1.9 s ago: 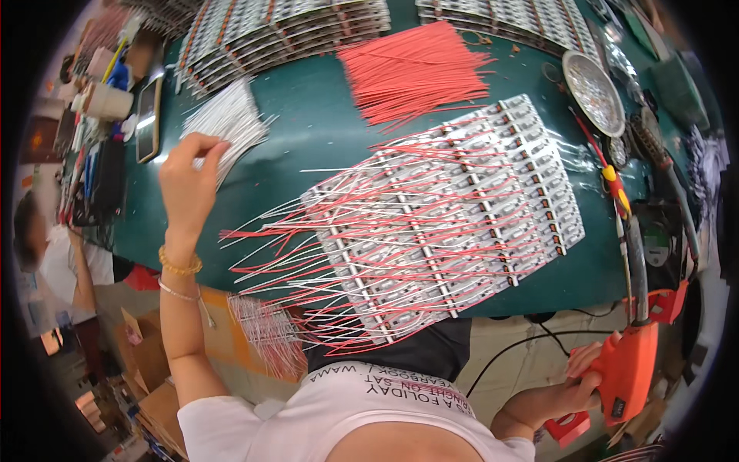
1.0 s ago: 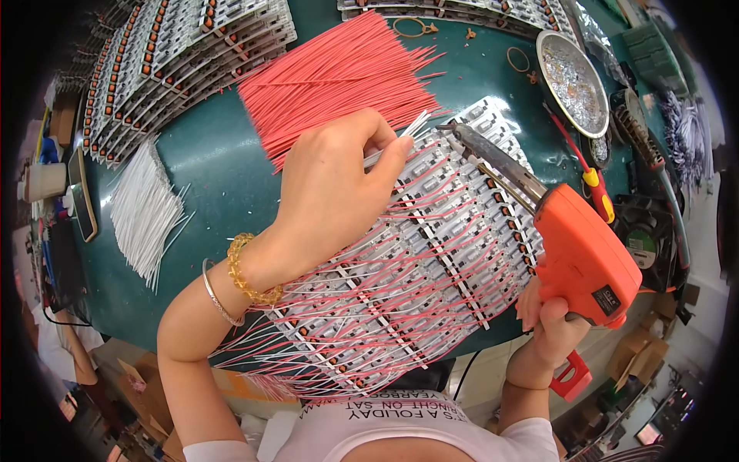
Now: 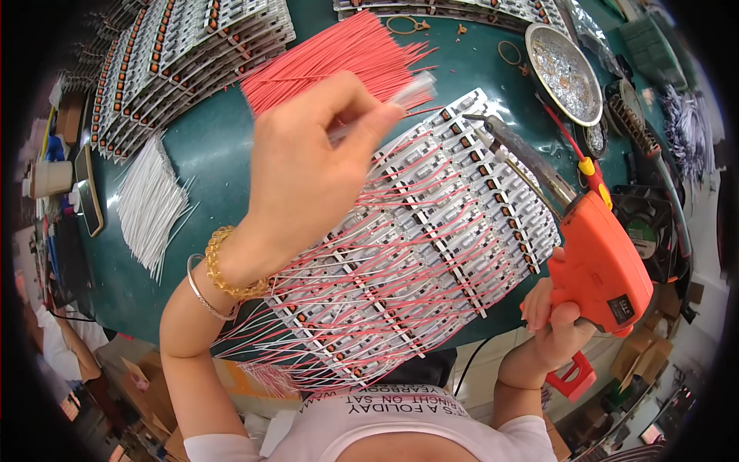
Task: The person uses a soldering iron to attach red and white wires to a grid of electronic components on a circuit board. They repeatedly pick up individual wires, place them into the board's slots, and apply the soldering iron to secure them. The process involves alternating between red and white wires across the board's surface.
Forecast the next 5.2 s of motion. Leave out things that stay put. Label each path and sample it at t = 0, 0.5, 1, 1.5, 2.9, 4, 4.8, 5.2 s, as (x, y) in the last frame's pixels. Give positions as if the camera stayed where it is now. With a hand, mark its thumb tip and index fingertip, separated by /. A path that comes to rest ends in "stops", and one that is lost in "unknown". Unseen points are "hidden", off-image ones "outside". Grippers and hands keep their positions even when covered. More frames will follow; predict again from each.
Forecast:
orange soldering gun: (592, 234) (570, 232) (578, 238) (577, 252) (575, 270) (566, 262) (582, 284) (566, 279)
small bunch of white wires: (398, 102) (391, 157) (396, 157) (399, 174) (404, 192) (436, 172) (446, 184) (445, 181)
left hand: (388, 115)/(370, 121) (414, 149)/(395, 157) (416, 152)/(394, 155) (417, 163)/(403, 164) (431, 184)/(417, 188) (432, 172)/(418, 181) (441, 192)/(426, 202) (437, 191)/(427, 201)
right hand: (570, 310)/(563, 244) (547, 305)/(547, 250) (543, 311)/(554, 257) (560, 320)/(556, 264) (544, 334)/(553, 283) (535, 329)/(545, 285) (557, 352)/(552, 286) (536, 345)/(543, 294)

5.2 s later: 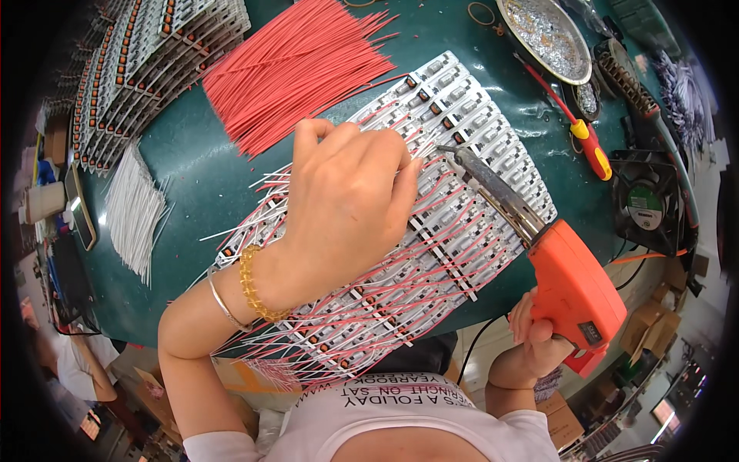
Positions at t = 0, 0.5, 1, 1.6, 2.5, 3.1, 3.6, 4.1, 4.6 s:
orange soldering gun: (566, 254) (577, 266) (560, 273) (574, 282) (565, 293) (576, 299) (562, 298) (565, 305) (573, 311)
small bunch of white wires: (418, 152) (419, 155) (423, 171) (420, 171) (440, 184) (456, 201) (450, 198) stops
left hand: (411, 164)/(399, 176) (412, 162)/(401, 172) (410, 177)/(403, 179) (407, 175)/(400, 177) (422, 192)/(417, 192) (442, 208)/(434, 210) (437, 204)/(426, 214) (438, 201)/(426, 213) (441, 191)/(431, 201)
right hand: (535, 329)/(543, 271) (551, 338)/(549, 269) (525, 343)/(541, 283) (549, 345)/(550, 280) (529, 357)/(543, 293) (548, 364)/(541, 294) (522, 364)/(538, 307) (521, 367)/(540, 305) (545, 374)/(541, 302)

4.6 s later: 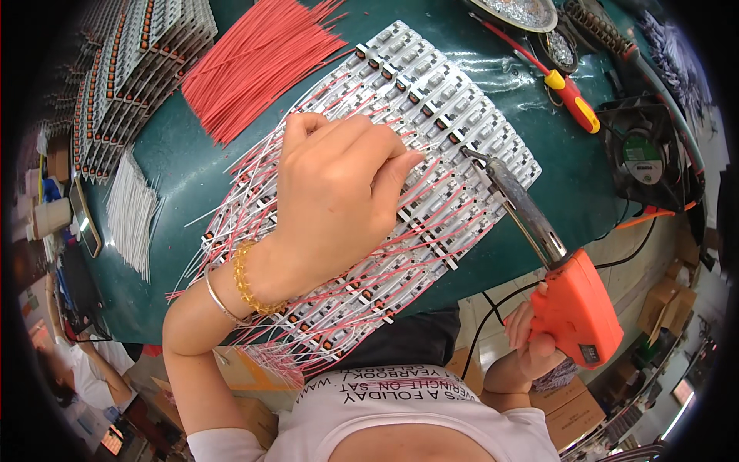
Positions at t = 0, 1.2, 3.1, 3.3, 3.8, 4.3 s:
orange soldering gun: (573, 280) (567, 285) (580, 296) (580, 294) (566, 296) (570, 302)
small bunch of white wires: (416, 156) (437, 175) (314, 221) (315, 220) (319, 212) (321, 213)
left hand: (405, 156)/(393, 167) (421, 180)/(410, 189) (440, 180)/(432, 176) (438, 181)/(431, 178) (433, 187)/(434, 184) (432, 187)/(435, 185)
right hand: (544, 353)/(539, 274) (535, 351)/(537, 279) (542, 363)/(547, 285) (540, 364)/(545, 286) (531, 365)/(528, 317) (520, 369)/(538, 303)

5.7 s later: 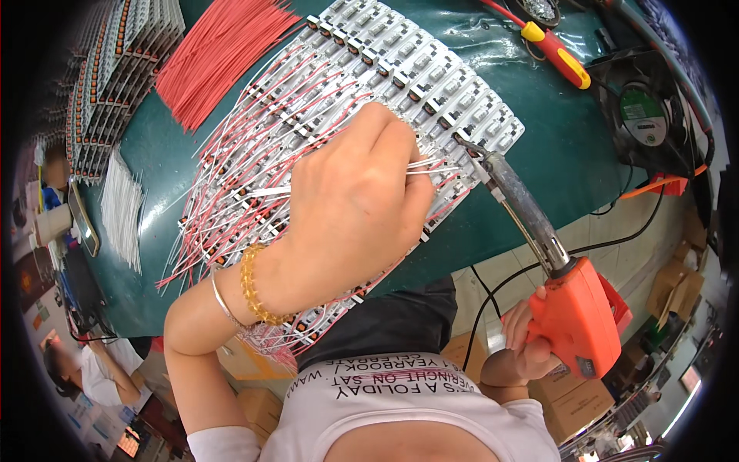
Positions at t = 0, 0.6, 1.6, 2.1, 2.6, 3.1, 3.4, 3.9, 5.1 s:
orange soldering gun: (575, 289) (563, 296) (568, 312) (563, 311) (584, 300) (635, 277) (639, 284) (623, 285) (654, 232)
circuit board panel with red and white wires: (349, 159) (349, 159) (349, 159) (349, 159) (349, 159) (349, 159) (349, 159) (359, 160) (269, 297)
small bunch of white wires: (416, 169) (435, 183) (443, 203) (442, 205) (275, 218) (131, 184) hidden hidden hidden
left hand: (401, 165)/(399, 165) (415, 189)/(412, 183) (426, 205)/(423, 198) (424, 200)/(429, 196) (391, 199)/(393, 193) (137, 178)/(132, 180) (176, 190)/(154, 174) (241, 225)/(215, 199) (268, 354)/(266, 349)
right hand: (524, 364)/(539, 279) (528, 362)/(530, 306) (530, 377)/(531, 321) (522, 368)/(517, 332) (539, 359)/(556, 287) (576, 330)/(589, 266) (570, 330)/(594, 269) (563, 324)/(596, 258) (605, 252)/(606, 184)

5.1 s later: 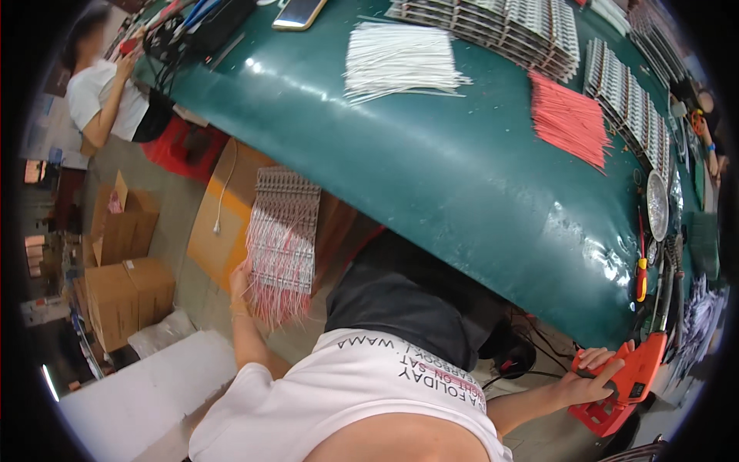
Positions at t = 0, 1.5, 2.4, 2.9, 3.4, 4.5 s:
orange soldering gun: (641, 358) (601, 383) (574, 350) (549, 358) (552, 330) (562, 362)
circuit board panel with red and white wires: (284, 231) (311, 237) stops
bare circuit board panel: hidden (548, 243) (570, 251) stops
small bunch of white wires: hidden hidden (444, 66) (507, 175) (508, 172) (430, 110)
left hand: (240, 268)/(242, 262) (517, 299)/(516, 261) (433, 68)/(429, 67) (493, 180)/(487, 179) (499, 180)/(493, 180) (421, 119)/(419, 121)
right hand: (621, 356)/(630, 335) (574, 365)/(589, 359) (548, 333)/(550, 328) (508, 373)/(506, 355) (531, 356)/(526, 329) (524, 384)/(532, 347)

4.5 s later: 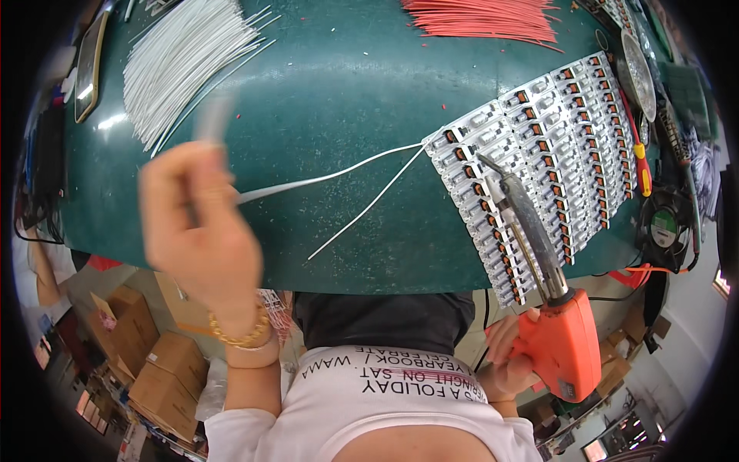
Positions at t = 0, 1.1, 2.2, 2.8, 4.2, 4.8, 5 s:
orange soldering gun: (563, 318) (555, 320) (550, 327) (546, 313) (541, 307) (554, 313) (560, 321)
small bunch of white wires: (211, 129) (379, 199) (387, 213) (373, 195) (382, 201) (370, 177) (365, 209)
left hand: (205, 157)/(208, 157) (375, 209)/(362, 223) (374, 221)/(372, 218) (393, 191)/(379, 194) (386, 183)/(376, 201) (362, 179)/(361, 178) (371, 199)/(372, 183)
right hand: (521, 361)/(524, 300) (493, 358)/(516, 306) (488, 374)/(511, 321) (487, 342)/(489, 321) (487, 363)/(505, 303) (513, 363)/(514, 296) (520, 372)/(522, 301)

